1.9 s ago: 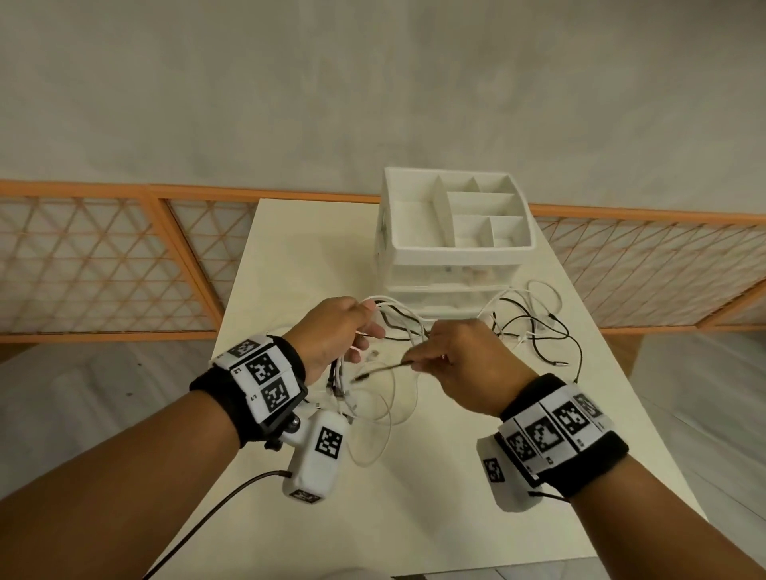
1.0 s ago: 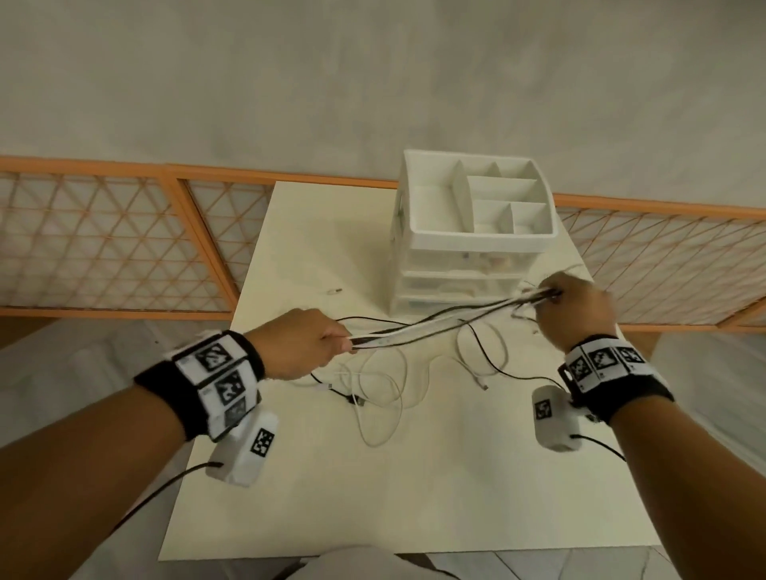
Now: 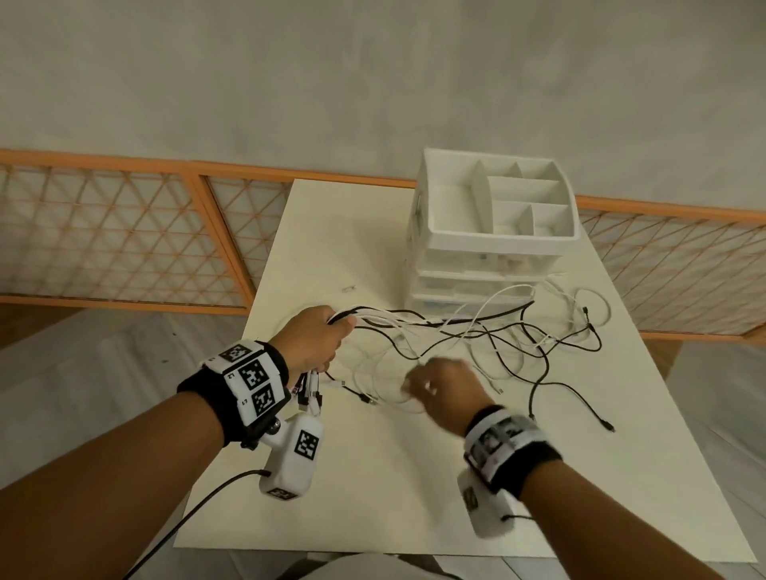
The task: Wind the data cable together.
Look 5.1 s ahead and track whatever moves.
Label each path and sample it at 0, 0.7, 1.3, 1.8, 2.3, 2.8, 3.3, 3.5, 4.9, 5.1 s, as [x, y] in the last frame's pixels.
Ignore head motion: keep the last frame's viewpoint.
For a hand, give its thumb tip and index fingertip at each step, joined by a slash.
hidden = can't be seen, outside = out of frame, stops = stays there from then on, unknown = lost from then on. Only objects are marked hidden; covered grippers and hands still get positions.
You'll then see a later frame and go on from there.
bundle of black and white data cables: [443, 329] [441, 304] [438, 315] [476, 350] [445, 317] [453, 322] [464, 309] [468, 307] [454, 345] [458, 358]
left hand: [352, 316]/[341, 334] [400, 255]/[406, 268] [375, 262]/[382, 273] [436, 337]/[425, 357] [435, 288]/[438, 305] [418, 289]/[419, 307] [439, 264]/[433, 308] [404, 264]/[408, 303] [369, 360]/[385, 378] [364, 361]/[367, 373]
right hand: [402, 383]/[407, 390] [488, 279]/[468, 281] [522, 275]/[508, 286] [592, 251]/[580, 218] [451, 319]/[448, 288] [523, 263]/[524, 273] [472, 339]/[481, 354] [529, 326]/[530, 285] [406, 380]/[415, 351] [381, 465]/[381, 443]

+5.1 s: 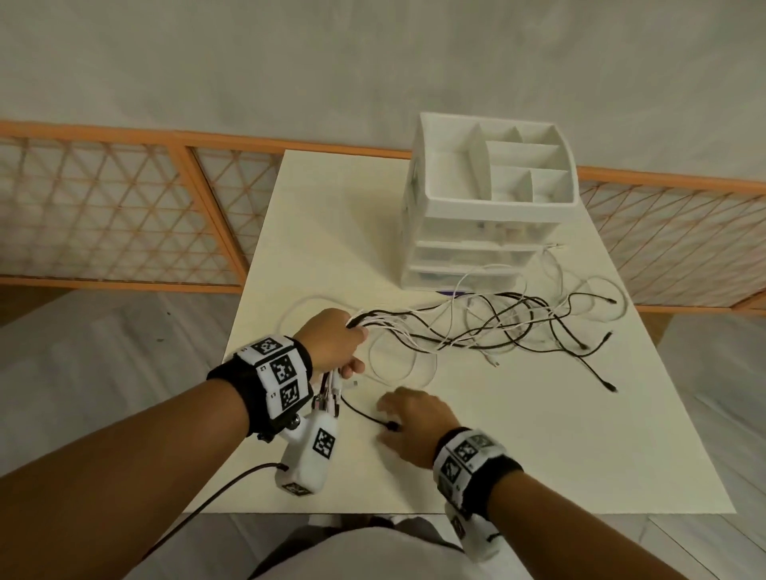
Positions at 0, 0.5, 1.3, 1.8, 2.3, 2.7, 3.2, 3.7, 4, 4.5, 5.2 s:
bundle of black and white data cables: [455, 325] [449, 314] [493, 295] [452, 290] [445, 286] [466, 294] [460, 287] [465, 266] [461, 298] [445, 280] [461, 291]
left hand: [361, 330]/[364, 342] [385, 304]/[382, 312] [422, 259]/[426, 282] [402, 246]/[383, 257] [364, 216]/[368, 226] [434, 232]/[438, 245] [383, 229]/[392, 257] [411, 281]/[423, 299] [378, 259]/[369, 279] [415, 246]/[417, 263] [408, 243]/[401, 269]
right hand: [379, 431]/[379, 411] [451, 348]/[454, 354] [417, 302]/[415, 279] [514, 308]/[509, 337] [537, 302]/[531, 334] [556, 181]/[528, 237] [555, 303]/[577, 223] [509, 258]/[504, 237] [445, 402]/[429, 375] [462, 267]/[450, 259] [528, 225]/[526, 232]

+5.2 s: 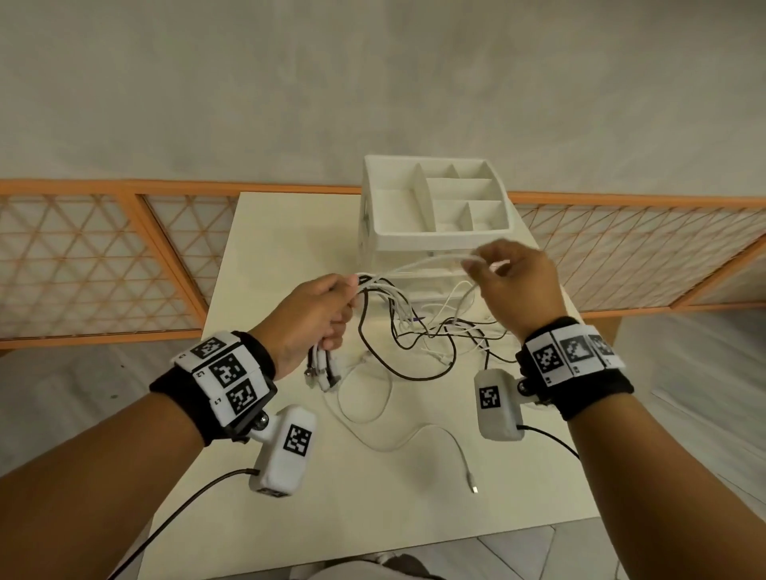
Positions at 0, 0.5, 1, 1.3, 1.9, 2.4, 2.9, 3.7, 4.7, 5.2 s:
bundle of black and white data cables: [413, 321] [404, 326] [403, 323] [406, 322] [403, 344] [431, 333] [419, 325] [404, 312] [433, 313] [404, 342]
left hand: [358, 280]/[353, 305] [330, 261]/[309, 294] [332, 271]/[326, 298] [396, 295]/[401, 330] [334, 365]/[341, 378] [358, 345]/[332, 357] [354, 316]/[342, 341] [360, 302]/[358, 321] [365, 336]/[335, 364] [388, 354]/[395, 358]
right hand: [467, 255]/[467, 260] [579, 201]/[568, 210] [506, 332]/[497, 284] [365, 350]/[370, 293] [462, 334]/[458, 329] [397, 461]/[389, 450] [470, 258]/[470, 258] [444, 270]/[446, 268] [502, 302]/[493, 288] [410, 347]/[404, 346]

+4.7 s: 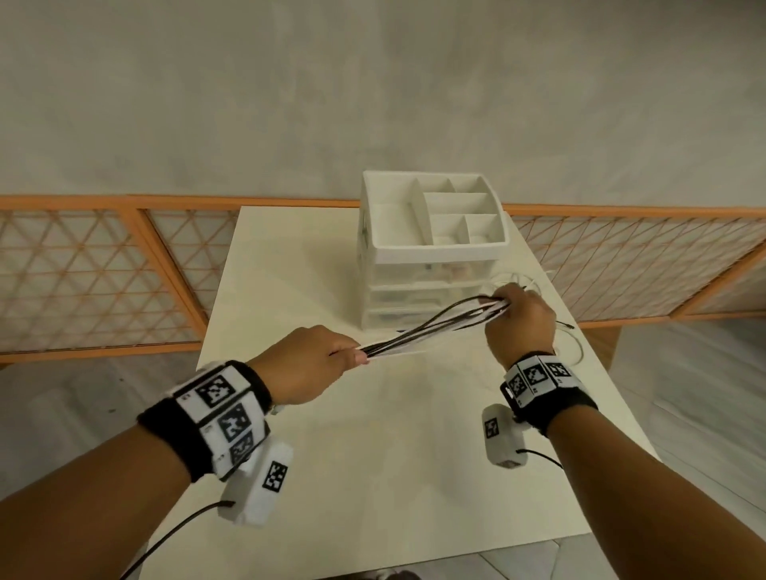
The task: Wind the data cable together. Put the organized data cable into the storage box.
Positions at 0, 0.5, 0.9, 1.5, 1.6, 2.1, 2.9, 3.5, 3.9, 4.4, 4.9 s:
bundle of black and white data cables: [431, 325] [403, 355] [398, 360] [391, 342] [387, 341] [384, 335] [393, 337] [379, 347] [381, 359] [410, 355] [387, 349]
left hand: [364, 349]/[334, 377] [387, 366]/[393, 370] [391, 345]/[385, 361] [335, 277]/[375, 320] [336, 279]/[377, 326] [370, 300]/[383, 307] [407, 320]/[388, 332] [362, 317]/[363, 328] [376, 305]/[362, 309] [396, 328]/[371, 354] [361, 323]/[370, 343]
right hand: [499, 314]/[491, 300] [409, 360]/[402, 358] [393, 373]/[372, 348] [394, 347]/[403, 344] [391, 353]/[403, 350] [376, 341]/[389, 335] [377, 357]/[392, 340] [363, 352]/[369, 339] [374, 370]/[385, 380] [411, 352]/[420, 352] [382, 370]/[379, 347]

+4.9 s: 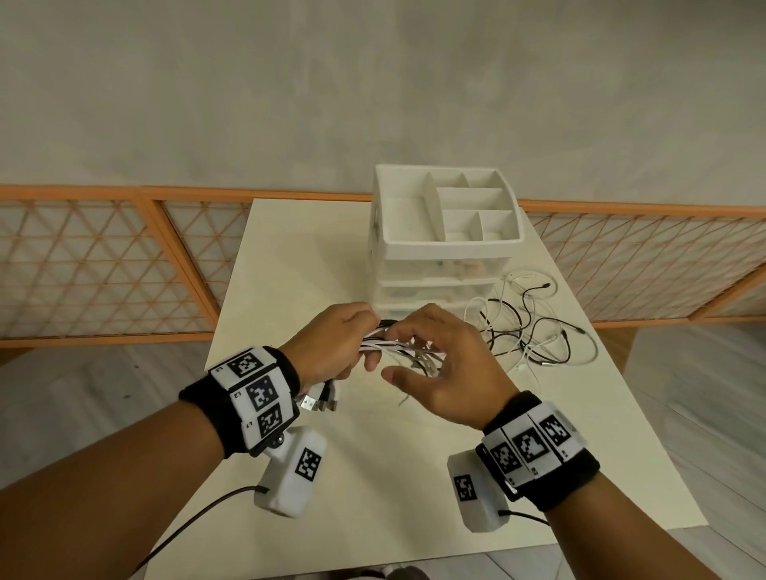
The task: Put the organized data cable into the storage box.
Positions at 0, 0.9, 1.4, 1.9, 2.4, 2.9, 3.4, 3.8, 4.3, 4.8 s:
bundle of black and white data cables: [395, 347] [397, 348] [421, 326] [405, 310] [391, 328] [398, 339] [405, 356] [422, 282] [398, 298] [399, 308]
left hand: [369, 320]/[378, 340] [389, 320]/[387, 319] [372, 298]/[353, 325] [363, 270]/[365, 301] [377, 304]/[386, 325] [384, 314]/[388, 332] [407, 326]/[396, 351] [339, 205]/[350, 236] [391, 248]/[391, 274] [384, 273]/[382, 304]
right hand: [390, 368]/[387, 344] [402, 352]/[400, 342] [477, 352]/[462, 329] [449, 342]/[449, 304] [396, 321]/[395, 306] [411, 333]/[405, 326] [415, 338]/[399, 330] [523, 338]/[520, 345] [393, 294]/[389, 281] [408, 318]/[414, 322]

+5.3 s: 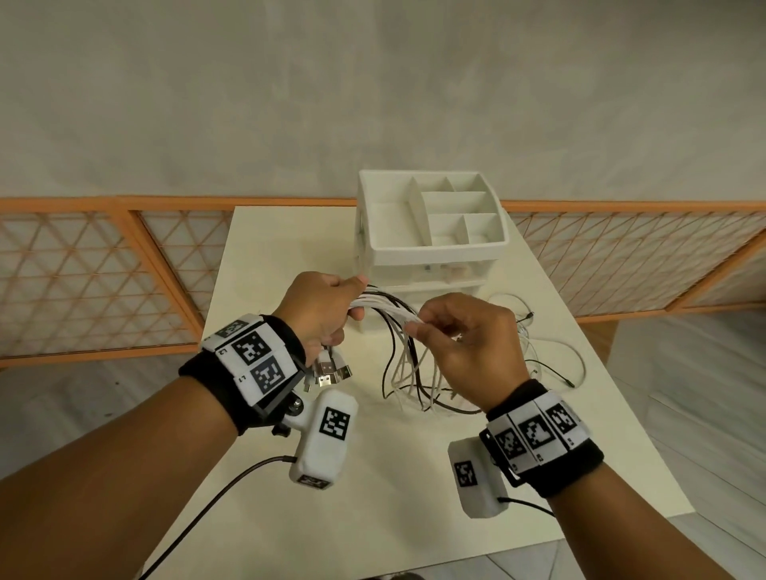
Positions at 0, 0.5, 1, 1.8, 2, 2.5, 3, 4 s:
bundle of black and white data cables: [397, 321] [404, 317] [401, 297] [405, 298] [400, 296] [418, 298] [395, 309] [422, 296]
left hand: [362, 275]/[363, 300] [369, 262]/[369, 291] [334, 203]/[334, 225] [383, 261]/[382, 292] [358, 271]/[360, 302] [373, 276]/[356, 317] [354, 294]/[383, 346] [415, 263]/[407, 307]
right hand: [410, 323]/[421, 329] [418, 340]/[416, 316] [429, 376]/[414, 386] [402, 303]/[390, 283] [433, 307]/[423, 312] [462, 309]/[443, 286] [440, 266]/[436, 296] [412, 293]/[436, 293]

